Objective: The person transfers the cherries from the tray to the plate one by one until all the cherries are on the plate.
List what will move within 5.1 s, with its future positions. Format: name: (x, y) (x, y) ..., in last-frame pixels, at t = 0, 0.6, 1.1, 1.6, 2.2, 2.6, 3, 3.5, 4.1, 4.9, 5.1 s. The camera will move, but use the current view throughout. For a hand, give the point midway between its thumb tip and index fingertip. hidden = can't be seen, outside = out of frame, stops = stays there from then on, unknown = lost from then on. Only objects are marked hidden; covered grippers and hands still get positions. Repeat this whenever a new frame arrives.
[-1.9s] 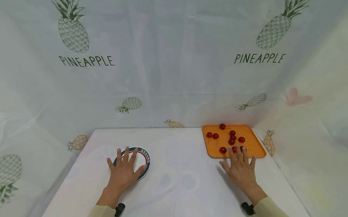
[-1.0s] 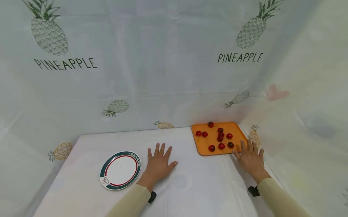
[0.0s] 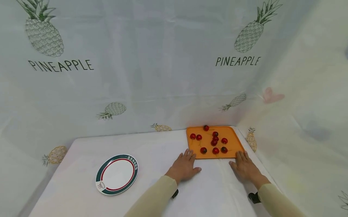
orange tray: (215, 142) (199, 146) (187, 153) (179, 158) (176, 163) stops
red cherry: (216, 151) (197, 156) (186, 162) (178, 169) (174, 174) stops
dark red cherry: (224, 149) (208, 155) (196, 161) (188, 167) (185, 172) (184, 173) stops
red cherry: (224, 141) (209, 145) (197, 150) (189, 155) (186, 160) stops
left hand: (199, 164) (181, 171) (168, 180) (159, 190) (154, 196) (154, 199) (153, 200) (147, 196) (102, 167) (100, 171) (100, 172)
right hand: (237, 160) (220, 166) (209, 172) (201, 180) (198, 185) (197, 188) (197, 190) stops

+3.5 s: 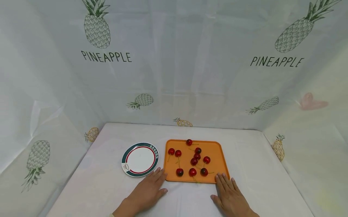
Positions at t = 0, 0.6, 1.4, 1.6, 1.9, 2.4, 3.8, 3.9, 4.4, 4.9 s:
left hand: (167, 186) (129, 152) (127, 155) stops
right hand: (216, 190) (215, 190) (215, 190) (215, 190) (215, 190) (215, 190) (207, 179) (202, 181) (200, 185) (202, 181)

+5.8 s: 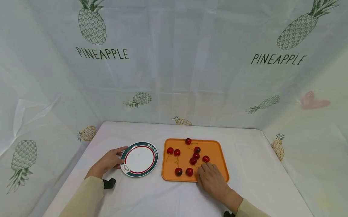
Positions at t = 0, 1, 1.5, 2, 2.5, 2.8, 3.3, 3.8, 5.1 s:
red cherry: (189, 172) (168, 154) (144, 154) (133, 160) (128, 161) (128, 161) (130, 156) (129, 159) (129, 159)
right hand: (202, 178) (178, 159) (154, 158) (141, 161) (137, 163) (136, 162) (136, 161) (144, 155) (215, 164)

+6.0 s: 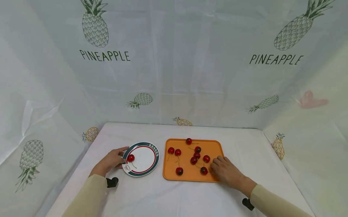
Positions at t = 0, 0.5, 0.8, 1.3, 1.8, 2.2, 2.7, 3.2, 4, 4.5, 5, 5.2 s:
dark red cherry: (204, 171) (204, 171) (204, 171) (202, 162) (188, 150) (170, 146) (155, 146) (141, 148) (132, 152) stops
right hand: (215, 174) (215, 174) (215, 175) (213, 167) (199, 156) (182, 151) (163, 150) (150, 151) (139, 154) (138, 154) (143, 149) (148, 148)

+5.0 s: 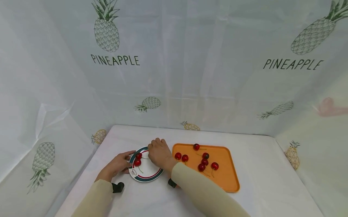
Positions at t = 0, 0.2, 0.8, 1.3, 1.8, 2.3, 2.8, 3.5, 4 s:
right hand: (151, 153) (156, 153) (196, 151) (218, 165) (220, 176) (218, 177) (223, 177) stops

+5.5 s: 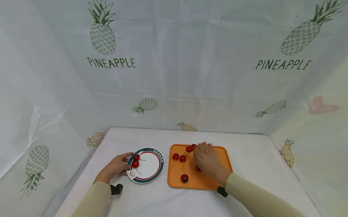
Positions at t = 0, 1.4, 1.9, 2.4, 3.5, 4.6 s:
red cherry: (189, 149) (145, 151) (142, 154) stops
right hand: (198, 157) (151, 156) (148, 159) (146, 160) (157, 154) (193, 160)

